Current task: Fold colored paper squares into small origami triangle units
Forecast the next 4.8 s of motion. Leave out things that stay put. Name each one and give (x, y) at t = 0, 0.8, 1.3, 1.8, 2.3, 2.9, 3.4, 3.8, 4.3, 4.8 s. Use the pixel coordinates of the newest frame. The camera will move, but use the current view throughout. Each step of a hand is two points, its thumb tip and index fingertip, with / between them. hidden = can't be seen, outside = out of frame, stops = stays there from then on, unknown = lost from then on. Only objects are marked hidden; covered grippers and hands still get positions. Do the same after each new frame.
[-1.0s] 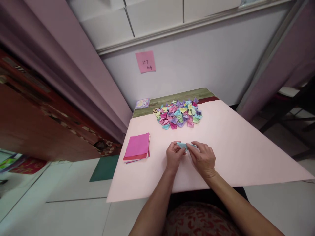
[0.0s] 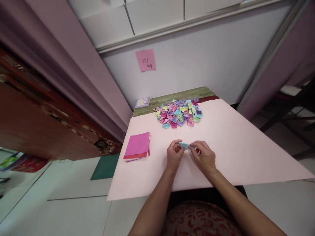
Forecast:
left hand: (186, 148)/(182, 142) (188, 148)/(184, 143) (187, 147)/(188, 145) (187, 150)/(186, 150) stops
right hand: (191, 146)/(191, 146) (190, 148)/(188, 147) (192, 148)/(190, 151) (189, 146)/(188, 149) (190, 146)/(193, 151) (191, 148)/(190, 149) (192, 145)/(189, 147) (191, 148)/(189, 149) (190, 154)/(188, 150) (191, 148)/(190, 150)

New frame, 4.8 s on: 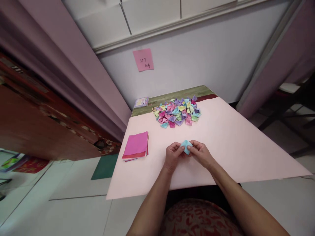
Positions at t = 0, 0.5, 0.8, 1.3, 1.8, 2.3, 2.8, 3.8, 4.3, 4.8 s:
right hand: (188, 147)/(187, 149) (188, 147)/(187, 146) (189, 146)/(187, 147) (187, 148)/(187, 143) (188, 146)/(188, 147) (188, 147)/(188, 149) (189, 146)/(186, 144) (190, 147)/(190, 151) (189, 148)/(188, 150) (186, 149)/(187, 148)

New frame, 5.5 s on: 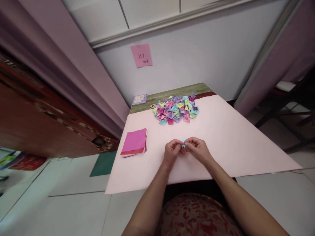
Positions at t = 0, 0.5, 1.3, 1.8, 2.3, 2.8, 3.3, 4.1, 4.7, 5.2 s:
left hand: (183, 144)/(183, 145) (183, 145)/(182, 141) (182, 144)/(182, 147) (181, 142)/(179, 144) (176, 140)/(174, 138) (179, 143)/(180, 142) (183, 144)/(184, 143) (178, 143)/(181, 140) stops
right hand: (186, 143)/(186, 143) (185, 144)/(184, 139) (185, 145)/(184, 148) (185, 144)/(182, 143) (196, 138)/(194, 135) (191, 142)/(189, 140) (189, 143)/(185, 141) (190, 141)/(186, 141) (188, 142)/(185, 140) (185, 142)/(185, 143)

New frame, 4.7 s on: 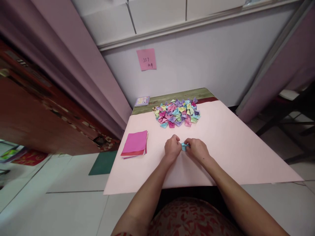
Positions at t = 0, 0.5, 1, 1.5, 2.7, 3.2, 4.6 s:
light blue folded paper: (184, 146) (183, 147) (189, 131) (194, 117) hidden hidden hidden
magenta paper square: (135, 142) (135, 142) (135, 142) (135, 142) (135, 141) (165, 134) (182, 143)
left hand: (177, 144)/(180, 142) (178, 145)/(180, 143) (181, 146)/(181, 146) (175, 152)/(174, 151) (141, 146)/(139, 146) (168, 147)/(172, 147) (181, 154)/(185, 152)
right hand: (189, 146)/(186, 145) (185, 146)/(185, 147) (186, 146)/(185, 149) (192, 119)/(195, 115) (194, 143)/(193, 144) (193, 144)/(193, 137) (186, 142)/(191, 134)

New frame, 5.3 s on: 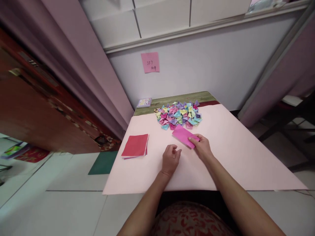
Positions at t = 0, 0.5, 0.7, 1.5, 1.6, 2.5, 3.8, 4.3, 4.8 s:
left hand: (180, 150)/(179, 148) (181, 138)/(179, 139) (180, 139)/(180, 141) (183, 141)/(185, 142) (179, 139)/(182, 140) (187, 143)/(185, 145) (182, 141)/(182, 140) (183, 142)/(183, 140) (185, 143)/(185, 142)
right hand: (189, 138)/(190, 138) (192, 141)/(188, 133) (187, 144)/(186, 140) (187, 143)/(187, 144) (187, 144)/(187, 145) (187, 144)/(189, 134) (188, 144)/(191, 140) (187, 145)/(189, 138) (187, 145)/(191, 143)

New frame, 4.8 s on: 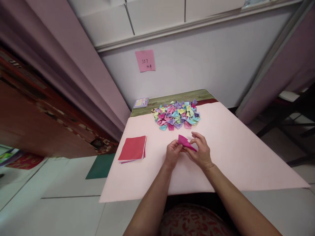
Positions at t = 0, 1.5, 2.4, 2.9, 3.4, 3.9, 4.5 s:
magenta paper square: (186, 142) (191, 142) (180, 137) (184, 143) stops
right hand: (186, 146)/(190, 144) (189, 146)/(188, 147) (188, 145)/(188, 136) (187, 146)/(188, 147) (187, 145)/(188, 137) (191, 144)/(189, 144) (188, 145)/(190, 137)

